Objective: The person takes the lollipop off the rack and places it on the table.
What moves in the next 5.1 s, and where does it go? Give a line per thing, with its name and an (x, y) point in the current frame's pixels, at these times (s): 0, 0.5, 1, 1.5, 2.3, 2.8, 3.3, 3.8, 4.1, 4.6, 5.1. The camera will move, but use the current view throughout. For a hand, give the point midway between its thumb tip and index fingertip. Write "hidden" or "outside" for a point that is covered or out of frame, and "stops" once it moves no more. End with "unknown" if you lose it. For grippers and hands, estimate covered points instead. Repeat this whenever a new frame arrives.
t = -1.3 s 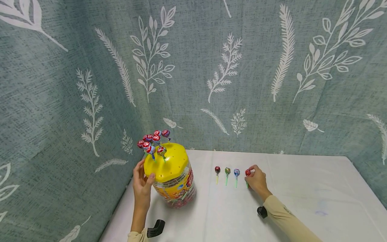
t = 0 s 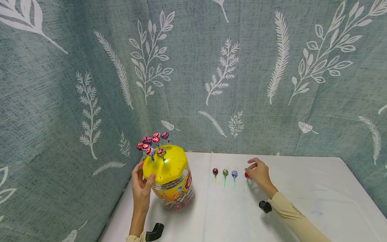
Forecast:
green lollipop: (161, 153) (161, 153) (161, 153) (161, 153) (161, 153) (161, 153) (161, 153) (160, 154) (160, 150) (171, 149) (185, 148)
right hand: (241, 165) (231, 162) (220, 159) (210, 157) (192, 155) (177, 154) (162, 156) (156, 154) (156, 151) (166, 150) (181, 150)

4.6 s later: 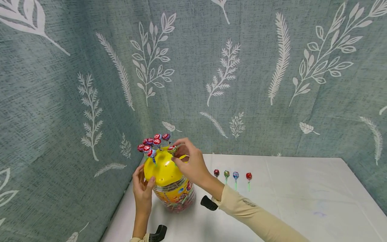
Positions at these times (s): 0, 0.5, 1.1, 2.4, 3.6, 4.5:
green lollipop: (172, 150) (186, 149) (201, 155) (231, 165) (252, 172) (260, 176)
right hand: (168, 151) (183, 151) (197, 156) (225, 166) (245, 172) (254, 177)

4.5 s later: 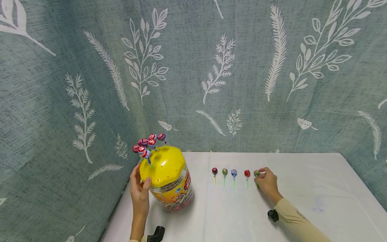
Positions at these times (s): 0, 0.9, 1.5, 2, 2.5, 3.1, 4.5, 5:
right hand: (251, 174) (254, 171) (242, 166) (231, 162) (219, 157) (201, 152) (158, 138) (156, 139)

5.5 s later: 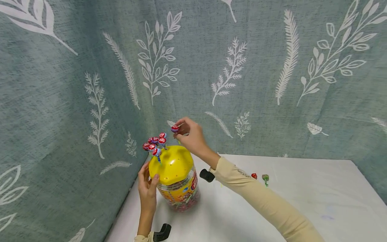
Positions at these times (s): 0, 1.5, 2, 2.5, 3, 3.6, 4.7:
purple lollipop: (175, 129) (213, 144) (225, 151) (238, 157) (253, 163) (269, 169) (279, 178)
right hand: (171, 130) (207, 145) (218, 152) (230, 156) (245, 163) (261, 169) (272, 178)

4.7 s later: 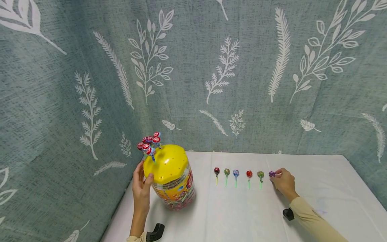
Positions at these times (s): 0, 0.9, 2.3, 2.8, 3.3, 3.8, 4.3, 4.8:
right hand: (267, 175) (269, 177) (227, 156) (215, 151) (201, 149) (188, 152) (173, 152) (156, 154)

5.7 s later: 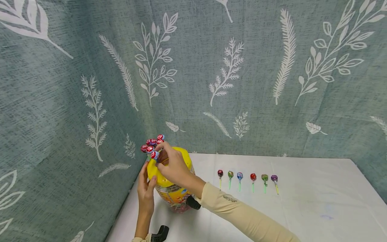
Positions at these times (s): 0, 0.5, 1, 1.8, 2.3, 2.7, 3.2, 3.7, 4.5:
blue lollipop: (155, 155) (155, 153) (161, 149) (184, 154) (195, 160) (202, 168) (207, 174) (213, 181) (219, 191)
right hand: (151, 157) (151, 154) (157, 152) (179, 157) (189, 163) (196, 170) (201, 176) (206, 182) (213, 192)

